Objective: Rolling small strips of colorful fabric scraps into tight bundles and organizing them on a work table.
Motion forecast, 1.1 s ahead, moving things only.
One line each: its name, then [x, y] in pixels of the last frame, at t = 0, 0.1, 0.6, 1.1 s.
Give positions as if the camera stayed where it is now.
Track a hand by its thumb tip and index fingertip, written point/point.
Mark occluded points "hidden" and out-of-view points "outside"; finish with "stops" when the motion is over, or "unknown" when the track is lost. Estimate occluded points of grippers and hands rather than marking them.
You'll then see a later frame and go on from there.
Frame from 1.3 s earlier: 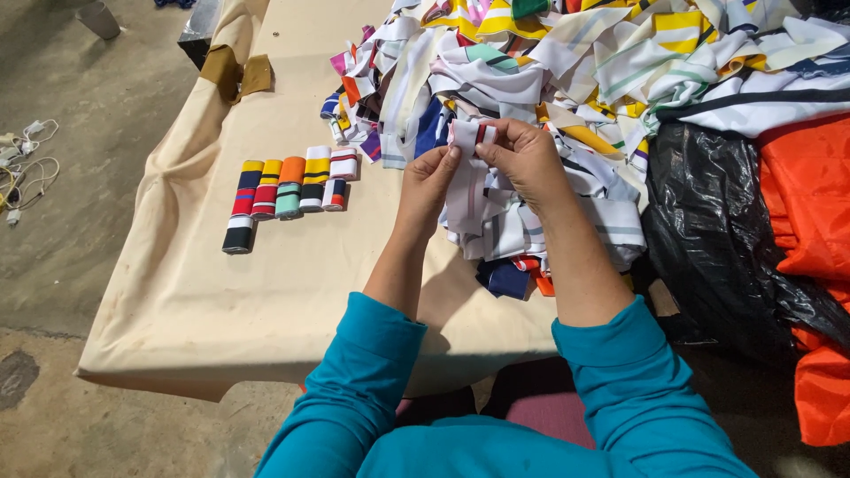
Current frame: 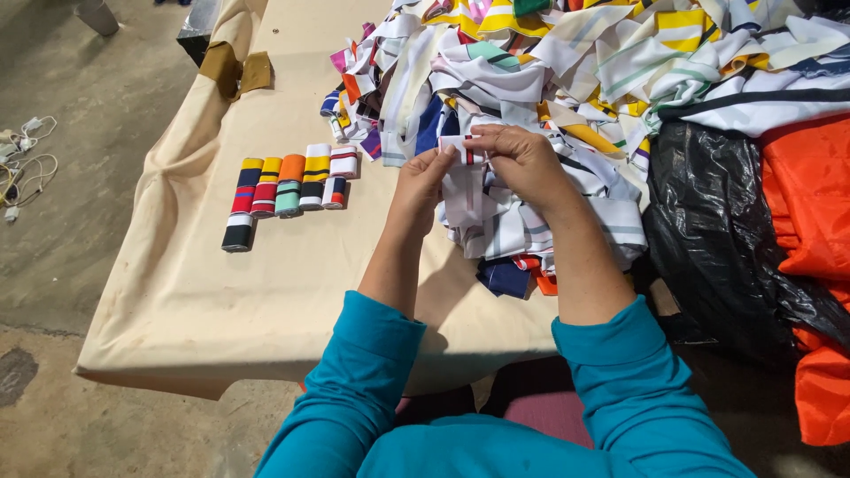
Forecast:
right hand: [487, 152]/[465, 140] [494, 148]/[466, 131] [469, 154]/[473, 148] [467, 157]/[470, 143]

